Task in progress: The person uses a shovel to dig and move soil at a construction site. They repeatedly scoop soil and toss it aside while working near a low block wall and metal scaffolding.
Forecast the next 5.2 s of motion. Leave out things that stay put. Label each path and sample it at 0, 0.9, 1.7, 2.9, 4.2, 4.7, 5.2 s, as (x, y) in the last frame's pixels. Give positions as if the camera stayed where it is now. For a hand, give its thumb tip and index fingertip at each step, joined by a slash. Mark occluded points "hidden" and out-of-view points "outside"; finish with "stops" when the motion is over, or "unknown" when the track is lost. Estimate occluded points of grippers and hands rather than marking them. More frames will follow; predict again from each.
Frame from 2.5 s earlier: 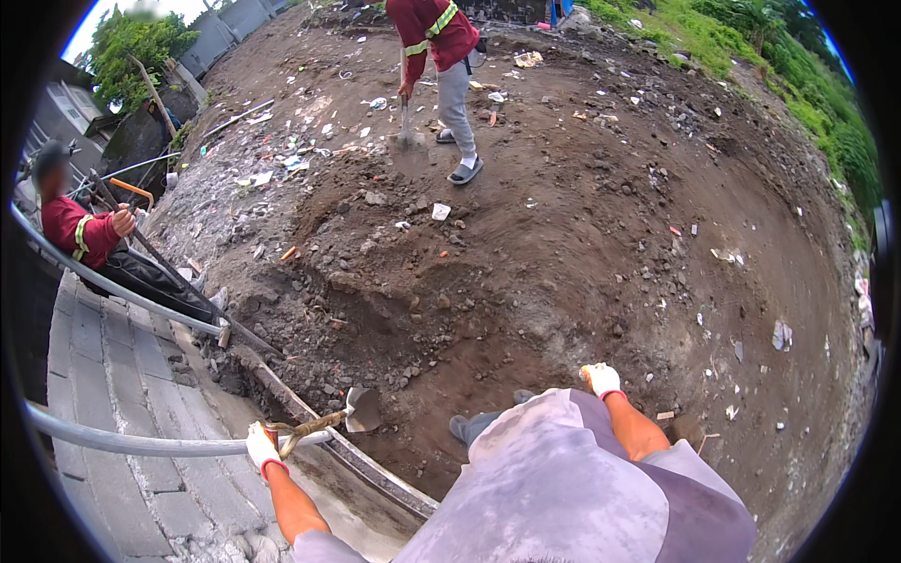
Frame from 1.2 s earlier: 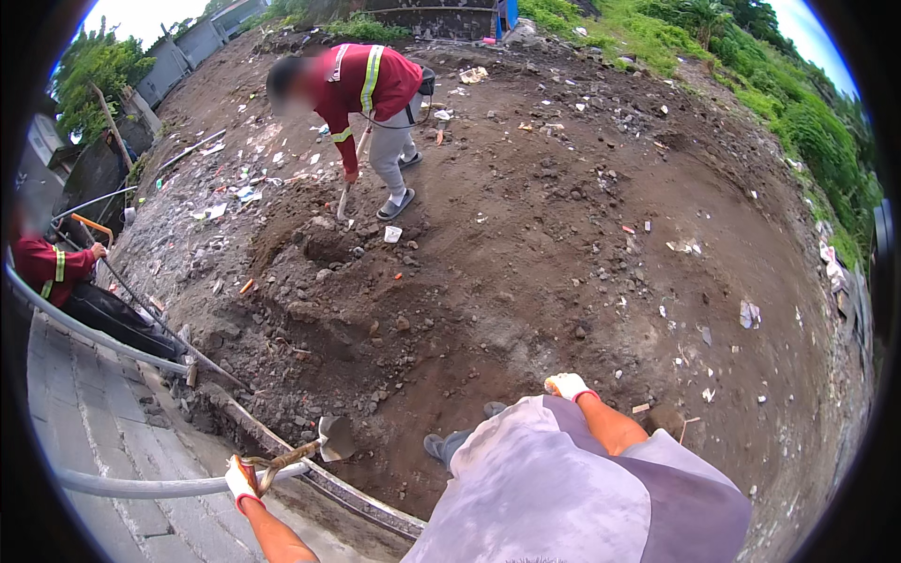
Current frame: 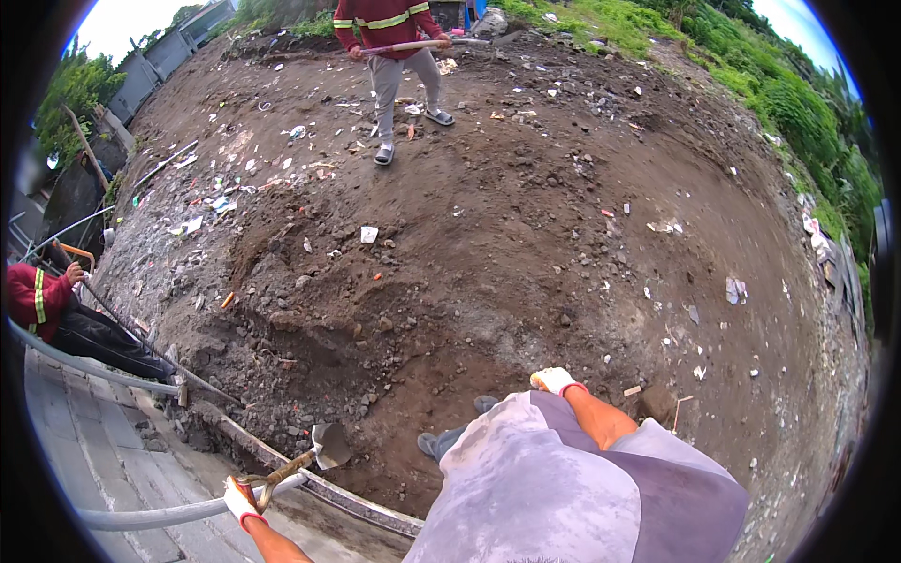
left hand: (228, 477)/(237, 480) (230, 479)/(236, 483) (232, 483)/(229, 488) (251, 494)/(238, 497) (252, 493)/(238, 497) (258, 494)/(244, 496) (245, 495)/(235, 500)

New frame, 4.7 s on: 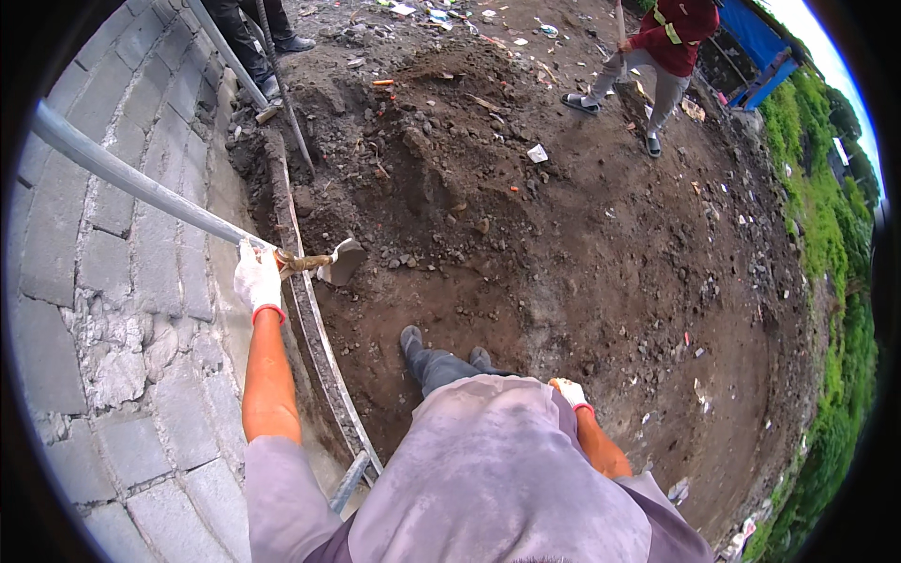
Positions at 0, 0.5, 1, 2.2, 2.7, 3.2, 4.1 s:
left hand: (263, 250)/(248, 240) (248, 238)/(233, 234) (248, 236)/(232, 229) (273, 253)/(252, 244) stops

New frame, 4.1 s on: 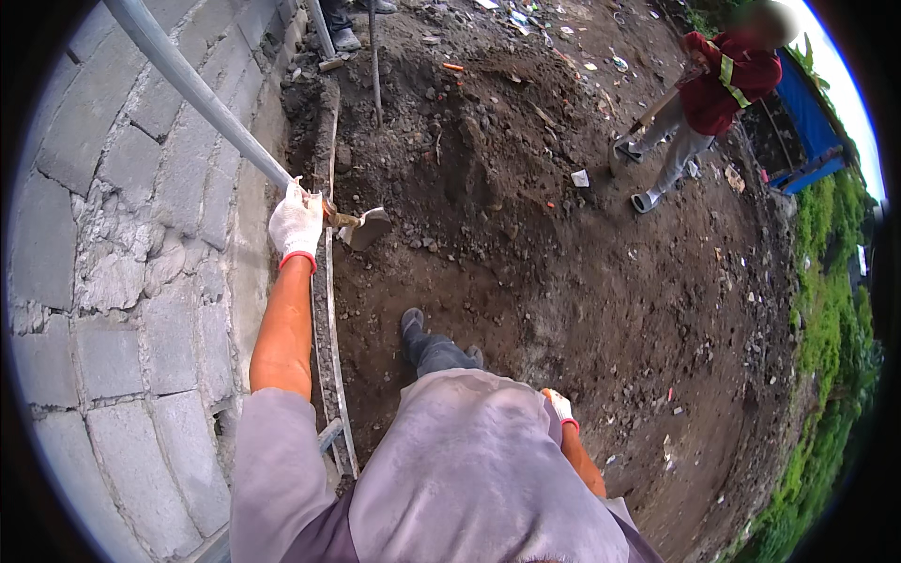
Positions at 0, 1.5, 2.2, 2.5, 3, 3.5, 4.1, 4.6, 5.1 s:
right hand: (543, 392)/(540, 398) (541, 395)/(538, 399) (538, 395)/(538, 399) (539, 393)/(537, 398) (538, 395)/(536, 398) (539, 395)/(538, 400) (539, 394)/(539, 399) (540, 394)/(539, 398) (523, 383)/(523, 385)

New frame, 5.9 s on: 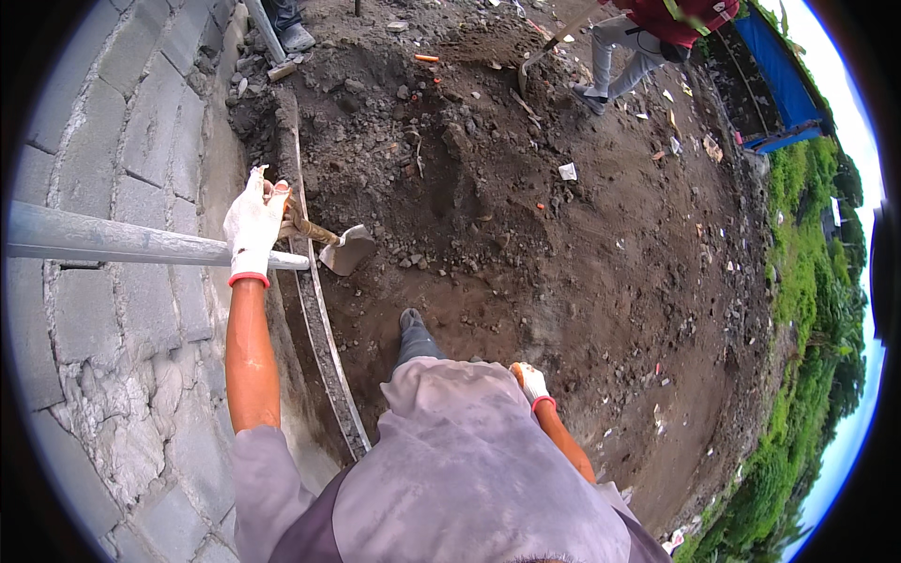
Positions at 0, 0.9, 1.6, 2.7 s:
short wooden-handled shovel: (315, 232) hidden (376, 272) (343, 251)
left hand: (285, 187)/(263, 171) (367, 206)/(334, 187) (346, 307)/(310, 300) (346, 278)/(317, 249)
right hand: (511, 373)/(512, 375) (497, 286)/(501, 292) (544, 286)/(545, 291) (599, 92)/(590, 73)

